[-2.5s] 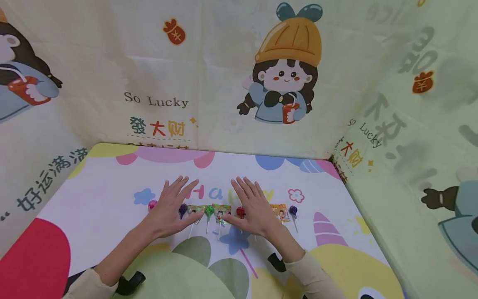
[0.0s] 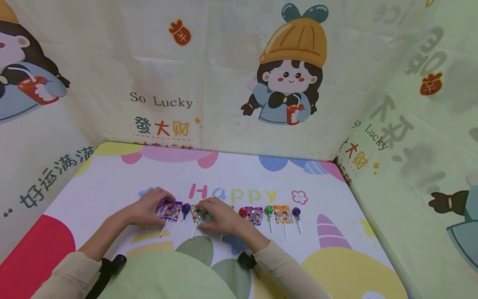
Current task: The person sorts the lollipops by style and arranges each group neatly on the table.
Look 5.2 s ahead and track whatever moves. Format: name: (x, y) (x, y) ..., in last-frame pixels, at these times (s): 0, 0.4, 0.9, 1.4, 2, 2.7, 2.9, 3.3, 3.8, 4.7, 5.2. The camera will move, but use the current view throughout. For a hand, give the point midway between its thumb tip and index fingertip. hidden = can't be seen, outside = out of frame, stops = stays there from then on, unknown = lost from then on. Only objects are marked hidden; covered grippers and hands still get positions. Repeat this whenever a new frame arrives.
purple flat-wrapped lollipop: (170, 213) (171, 211) (172, 210) (171, 207) (176, 193) (182, 179) (183, 178) stops
left hand: (168, 214) (169, 214) (171, 213) (171, 211) (175, 196) (182, 181) (183, 179) stops

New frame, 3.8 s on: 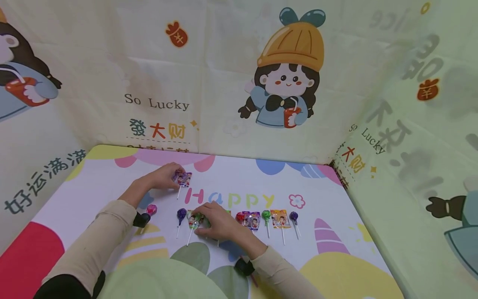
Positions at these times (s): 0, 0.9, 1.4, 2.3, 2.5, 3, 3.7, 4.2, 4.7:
green flat-wrapped lollipop: (195, 220) (195, 221) (195, 220) (196, 218) (196, 217) (196, 213) (199, 195) (196, 189) (198, 184)
right hand: (191, 226) (191, 226) (192, 225) (192, 221) (191, 221) (192, 215) (195, 197) (194, 191) (195, 186)

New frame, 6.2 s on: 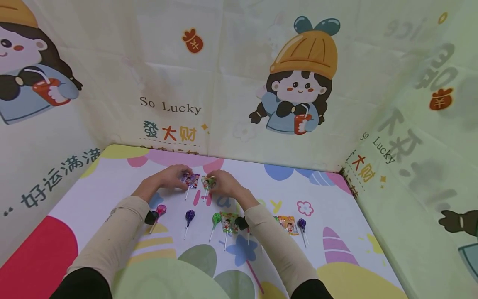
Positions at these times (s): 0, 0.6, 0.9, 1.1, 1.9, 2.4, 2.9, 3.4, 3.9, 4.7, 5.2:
right hand: (206, 185) (212, 186) (213, 189) (215, 191) (215, 201) (218, 208) (223, 215) (225, 222) (227, 226) stops

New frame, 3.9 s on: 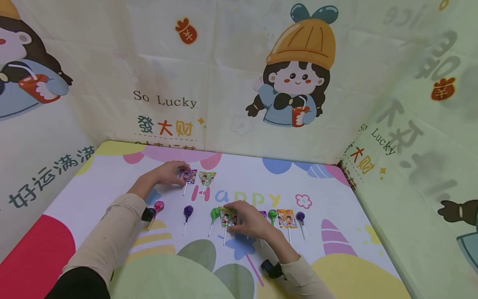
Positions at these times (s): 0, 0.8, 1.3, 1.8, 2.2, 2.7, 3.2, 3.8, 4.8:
green flat-wrapped lollipop: (229, 218) (228, 218) (228, 218) (229, 218) (229, 219) (229, 218) (230, 217) (233, 209) (230, 189)
right hand: (225, 220) (224, 222) (224, 223) (225, 222) (226, 222) (226, 221) (228, 219) (230, 211) (226, 191)

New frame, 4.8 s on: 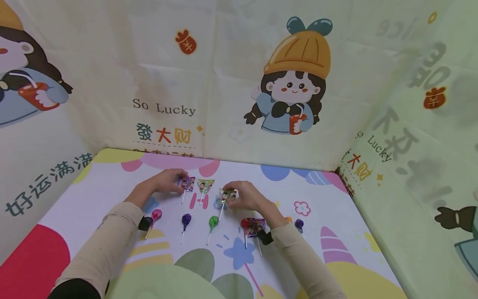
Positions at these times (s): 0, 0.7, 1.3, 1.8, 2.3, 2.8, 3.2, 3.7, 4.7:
right hand: (224, 198) (224, 195) (224, 190) (223, 188) (223, 189) (223, 190) (226, 192) (230, 199) (237, 212)

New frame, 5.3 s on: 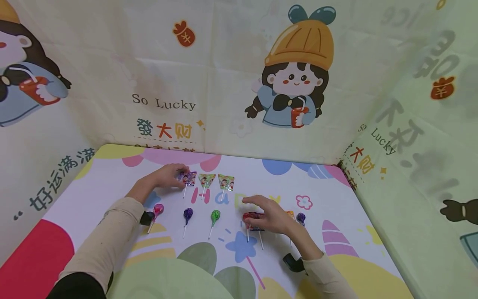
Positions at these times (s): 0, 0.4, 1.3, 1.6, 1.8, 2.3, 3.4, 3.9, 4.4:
purple flat-wrapped lollipop: (257, 223) (257, 223) (258, 223) (257, 223) (257, 223) (257, 222) (258, 217) (257, 211) (255, 201)
right hand: (244, 214) (249, 217) (257, 225) (256, 226) (257, 226) (257, 226) (258, 221) (257, 214) (253, 203)

